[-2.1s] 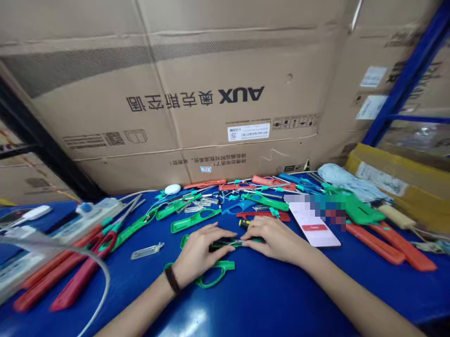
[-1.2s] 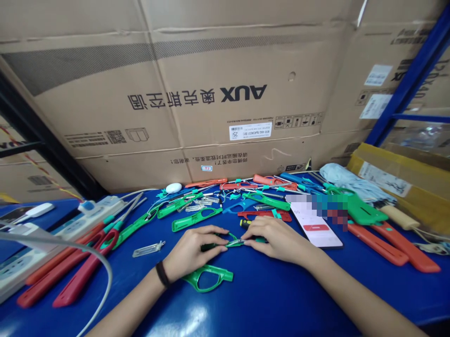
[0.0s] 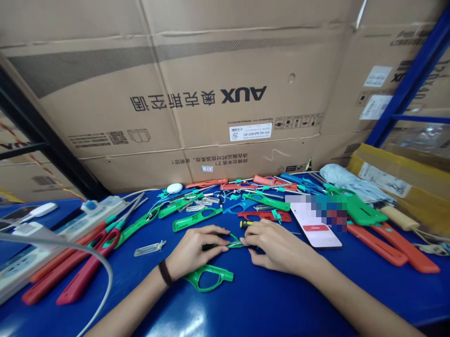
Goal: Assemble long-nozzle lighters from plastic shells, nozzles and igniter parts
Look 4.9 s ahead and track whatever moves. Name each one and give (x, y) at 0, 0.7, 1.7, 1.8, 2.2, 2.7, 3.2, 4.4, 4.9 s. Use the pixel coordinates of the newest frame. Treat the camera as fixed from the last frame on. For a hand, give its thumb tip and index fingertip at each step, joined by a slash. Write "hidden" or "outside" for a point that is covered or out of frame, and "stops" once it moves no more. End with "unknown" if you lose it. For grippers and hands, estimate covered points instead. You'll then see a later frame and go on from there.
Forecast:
green lighter body shell with metal nozzle: (231, 243) (218, 241) (213, 242) (213, 243) (210, 241) stops
clear plastic gas tank: (149, 248) (149, 248) (149, 248) (149, 248) (154, 247) (160, 245) (197, 245) stops
left hand: (226, 250)/(232, 248) (213, 262)/(220, 230) (210, 252)/(218, 241) (210, 252)/(219, 241) (190, 233)/(200, 224) (167, 245)/(167, 242) (202, 250)/(207, 244) stops
right hand: (251, 250)/(244, 251) (249, 244)/(243, 246) (222, 244)/(225, 244) (225, 243)/(226, 244) (228, 249)/(227, 248) (219, 255)/(225, 249) (223, 244)/(223, 246) stops

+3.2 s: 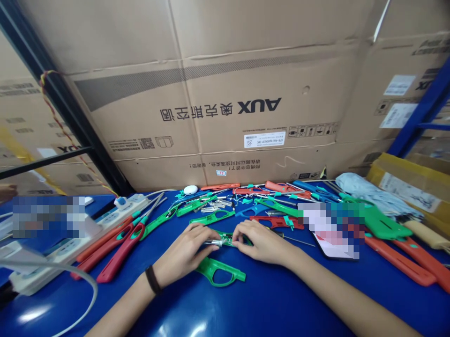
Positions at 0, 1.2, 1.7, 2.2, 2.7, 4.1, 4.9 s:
left hand: (217, 248)/(221, 242) (216, 246)/(220, 241) (216, 247)/(220, 242) (218, 247)/(222, 242) (220, 247)/(224, 243) (220, 246)/(225, 241) (221, 237)/(223, 238)

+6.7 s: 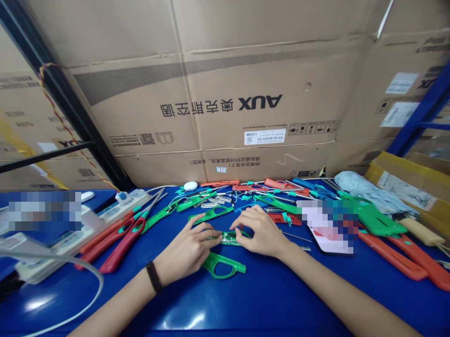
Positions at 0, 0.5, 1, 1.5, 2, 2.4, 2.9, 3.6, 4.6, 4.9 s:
green lighter cover shell: (219, 265) (216, 263) (221, 230) (236, 264) stops
clear plastic gas tank: (219, 238) (228, 237) stops
small teal igniter trigger: hidden hidden hidden hidden hidden hidden hidden (222, 207) (239, 224) (242, 224)
spare green lighter shell half: (192, 203) (192, 203) (192, 203) (188, 191) (184, 179) (186, 212) stops
left hand: (211, 245)/(228, 244) (202, 272)/(213, 265) (212, 232)/(218, 228) (209, 205)/(210, 206) (187, 184)/(185, 183) (192, 182)/(189, 183) unknown
right hand: (239, 230)/(232, 232) (241, 223)/(234, 224) (243, 223)/(238, 217) (255, 209)/(249, 209) (257, 208)/(250, 208) (255, 210)/(249, 211) (253, 212)/(247, 212) (249, 218)/(241, 207) (240, 230)/(239, 221) (240, 230)/(236, 222)

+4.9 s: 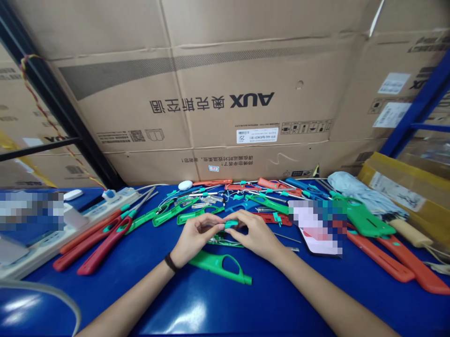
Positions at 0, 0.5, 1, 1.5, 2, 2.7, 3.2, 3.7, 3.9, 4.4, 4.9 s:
small teal igniter trigger: (230, 225) (229, 227) (229, 227) (228, 233) (228, 233) (228, 231) (229, 234) stops
left hand: (225, 227)/(224, 223) (224, 226)/(222, 222) (225, 231)/(226, 228) (223, 246)/(231, 247) (225, 246)/(229, 247) (225, 246)/(230, 248) (226, 244)/(229, 247) (220, 245)/(224, 245) stops
right hand: (228, 231)/(224, 222) (229, 229)/(225, 226) (231, 233)/(227, 223) (231, 240)/(228, 232) (234, 238)/(226, 229) (232, 238)/(225, 226) (233, 240)/(224, 227) (233, 239)/(226, 229) stops

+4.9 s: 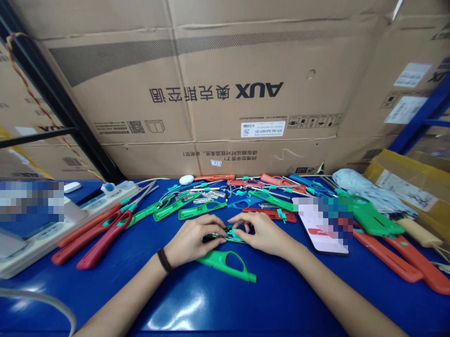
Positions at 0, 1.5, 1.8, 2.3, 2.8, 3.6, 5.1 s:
green lighter cover shell: (224, 263) (224, 263) (224, 263) (224, 263) (224, 263) (224, 263) (211, 272)
left hand: (224, 240)/(229, 239) (228, 242)/(231, 234) (228, 243)/(232, 234) (229, 243)/(231, 230) (228, 243)/(231, 234) (228, 241)/(236, 237) (209, 283)/(212, 264)
right hand: (237, 233)/(228, 224) (235, 238)/(226, 225) (237, 236)/(228, 225) (236, 238)/(231, 222) (240, 237)/(229, 227) (242, 230)/(228, 225) (239, 289)/(236, 277)

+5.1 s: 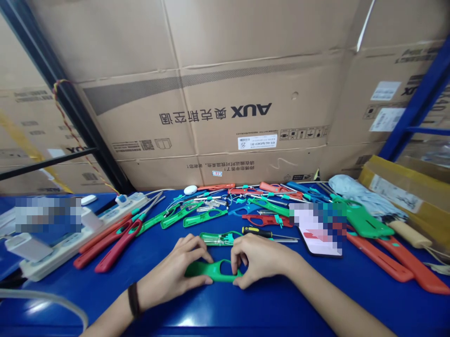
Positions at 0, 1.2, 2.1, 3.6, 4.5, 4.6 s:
green lighter cover shell: (213, 271) (219, 274) (226, 235) (223, 237) (220, 236) (219, 238)
black and yellow screwdriver: (253, 231) (249, 212) stops
left hand: (212, 283)/(214, 266) (211, 283)/(220, 269) (219, 241)/(228, 231) (210, 242)/(217, 231) stops
right hand: (239, 288)/(236, 278) (256, 218)/(250, 221) (244, 240)/(240, 234) (241, 246)/(242, 242) (239, 244)/(240, 242) (238, 247)/(237, 241)

